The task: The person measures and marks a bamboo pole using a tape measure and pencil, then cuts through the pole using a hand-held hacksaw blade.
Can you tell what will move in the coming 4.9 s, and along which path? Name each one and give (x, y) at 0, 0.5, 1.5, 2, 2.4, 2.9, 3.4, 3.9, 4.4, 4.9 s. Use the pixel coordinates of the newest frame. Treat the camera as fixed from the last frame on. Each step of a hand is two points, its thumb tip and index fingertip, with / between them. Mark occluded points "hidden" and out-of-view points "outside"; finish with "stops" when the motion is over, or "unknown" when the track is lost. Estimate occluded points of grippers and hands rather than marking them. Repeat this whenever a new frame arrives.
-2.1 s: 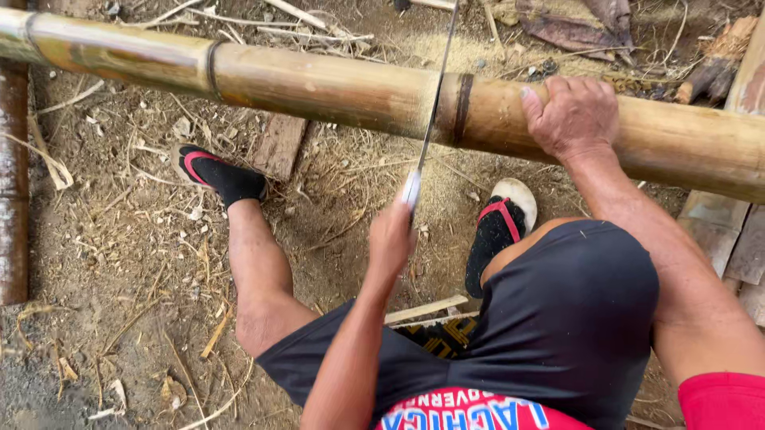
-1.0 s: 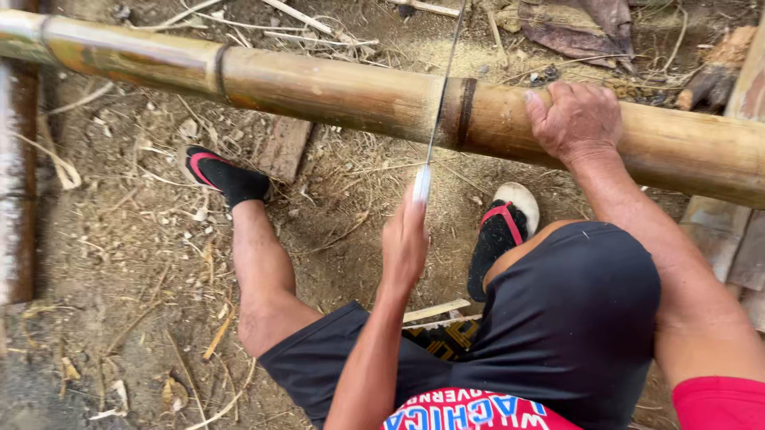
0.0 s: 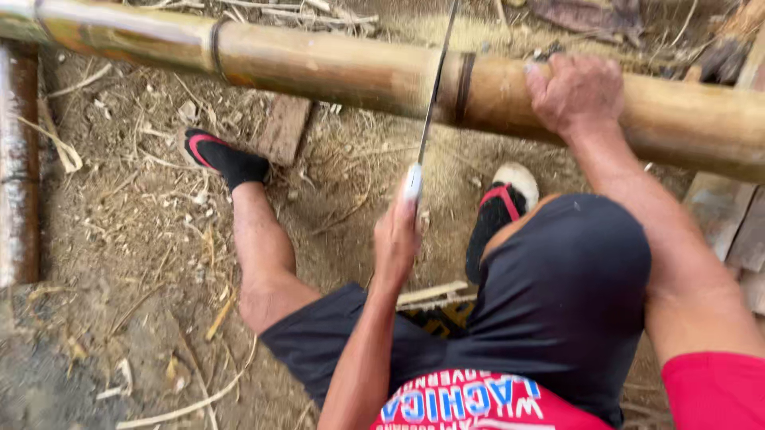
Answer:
hand saw with white and black handle: (435, 81) (435, 77) (450, 43) (453, 40) (443, 51) (414, 206) (448, 44) (428, 139) (437, 56) (442, 64)
left hand: (405, 210)/(417, 220) (413, 190)/(425, 192) (420, 139)/(430, 144) (422, 149)/(430, 156) (416, 151)/(424, 148) (387, 338)/(390, 308) (419, 154)/(431, 151) (397, 267)/(400, 244) (417, 162)/(418, 149) (418, 173)/(419, 156)
right hand: (531, 79)/(556, 93) (522, 88)/(548, 99) (524, 99)/(550, 109) (531, 86)/(555, 85) (524, 89)/(549, 89) (532, 84)/(556, 90) (525, 94)/(548, 96) (528, 74)/(554, 93) (529, 90)/(555, 112) (529, 87)/(556, 100)

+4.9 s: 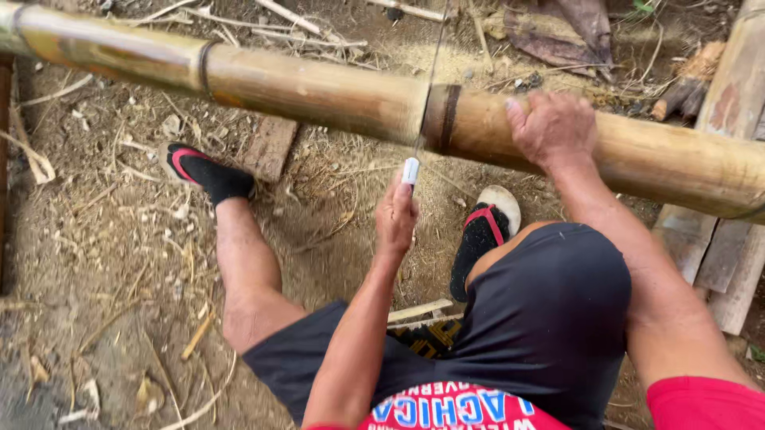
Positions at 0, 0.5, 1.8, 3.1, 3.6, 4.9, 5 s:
hand saw with white and black handle: (430, 79) (418, 166) (430, 65) (405, 205) (432, 64) (431, 90) (419, 155)
left hand: (404, 183)/(405, 166) (385, 289)/(385, 267) (409, 160)/(416, 159) (367, 325)/(385, 337) (399, 167)/(415, 191) (398, 205)/(405, 227) (385, 269)/(397, 280)

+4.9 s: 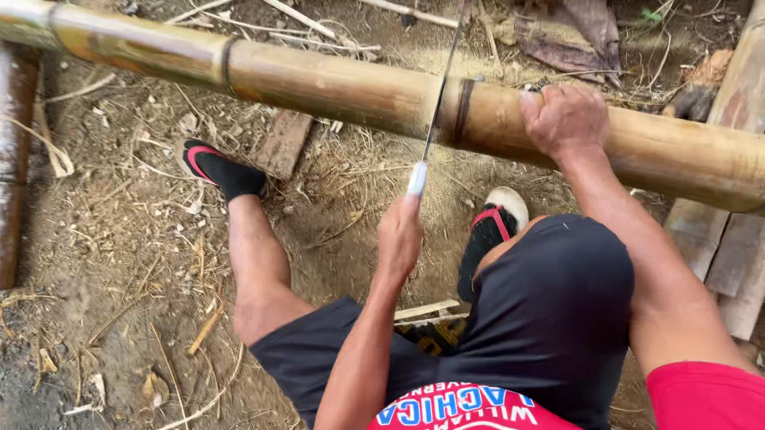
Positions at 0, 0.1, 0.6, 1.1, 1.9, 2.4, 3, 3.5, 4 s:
hand saw with white and black handle: (443, 81) (430, 147) (450, 59) (412, 207) (409, 201) (451, 46) (442, 62) (445, 63) (445, 71)
left hand: (409, 197)/(416, 220) (396, 261)/(407, 272) (418, 160)/(432, 174) (377, 324)/(390, 315) (377, 310)/(393, 312) (417, 146)/(430, 177) (415, 168)/(426, 184) (415, 163)/(425, 181) (416, 175)/(426, 191)

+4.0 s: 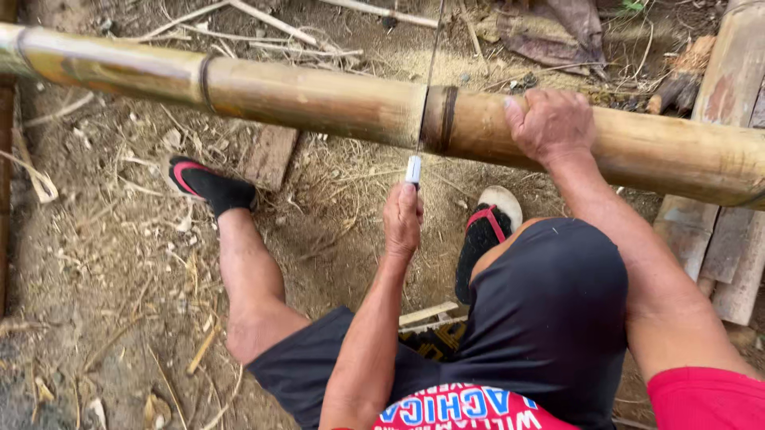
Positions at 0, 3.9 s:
hand saw with white and black handle: (429, 79) (412, 183)
left hand: (406, 182)/(417, 198) (382, 310)/(396, 318)

